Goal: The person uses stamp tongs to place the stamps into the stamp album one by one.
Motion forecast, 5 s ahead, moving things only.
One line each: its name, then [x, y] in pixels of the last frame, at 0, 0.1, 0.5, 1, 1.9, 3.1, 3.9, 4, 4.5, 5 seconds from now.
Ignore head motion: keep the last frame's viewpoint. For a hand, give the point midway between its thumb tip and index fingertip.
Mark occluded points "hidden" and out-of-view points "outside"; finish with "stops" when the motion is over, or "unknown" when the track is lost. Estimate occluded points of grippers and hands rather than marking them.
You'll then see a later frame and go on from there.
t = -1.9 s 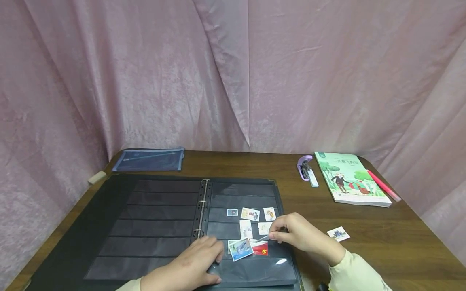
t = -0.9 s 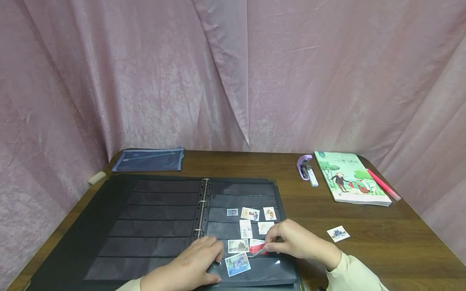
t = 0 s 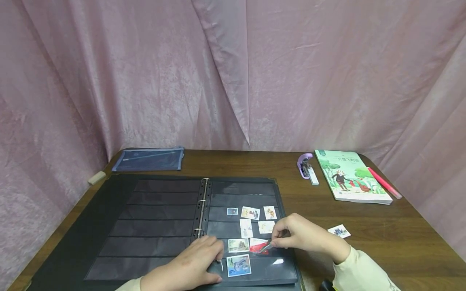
metal stamp tongs: [268, 246] [268, 245] [262, 248] [266, 244] [264, 248] [312, 236] [354, 231] [354, 231] [363, 229] [362, 230]
right hand: [269, 244] [269, 243] [263, 245] [264, 244] [264, 247] [314, 235] [353, 231] [355, 231] [363, 229] [361, 229]

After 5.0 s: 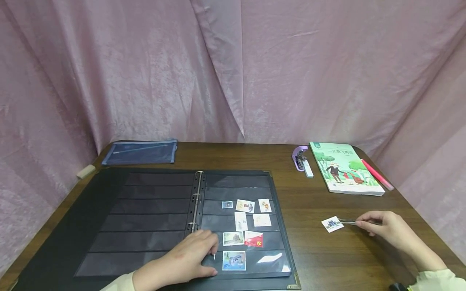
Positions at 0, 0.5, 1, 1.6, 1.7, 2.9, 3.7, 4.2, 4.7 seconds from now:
metal stamp tongs: [355, 222] [354, 221] [359, 218] [350, 213] [346, 213] [292, 228] [292, 235] [293, 231] [294, 239]
white stamp with dark building picture: [333, 224] [331, 224] [333, 222] [321, 215] [316, 216] [269, 239] [269, 244] [269, 241] [269, 246]
right hand: [354, 222] [353, 220] [359, 219] [351, 214] [346, 215] [294, 227] [293, 233] [294, 231] [295, 239]

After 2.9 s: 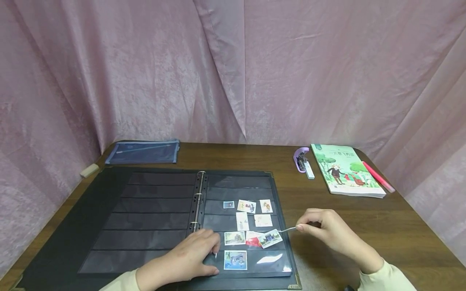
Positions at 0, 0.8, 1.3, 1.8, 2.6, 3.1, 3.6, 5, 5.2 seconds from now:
metal stamp tongs: [293, 228] [293, 235] [294, 231] [295, 239] [292, 247] [294, 241] [290, 242] [297, 233] [301, 226]
white stamp with dark building picture: [270, 238] [270, 244] [270, 241] [270, 246] [267, 254] [268, 254] [269, 255] [272, 259] [272, 259]
right hand: [296, 228] [294, 233] [295, 231] [296, 239] [293, 246] [295, 240] [291, 240] [299, 231] [303, 227]

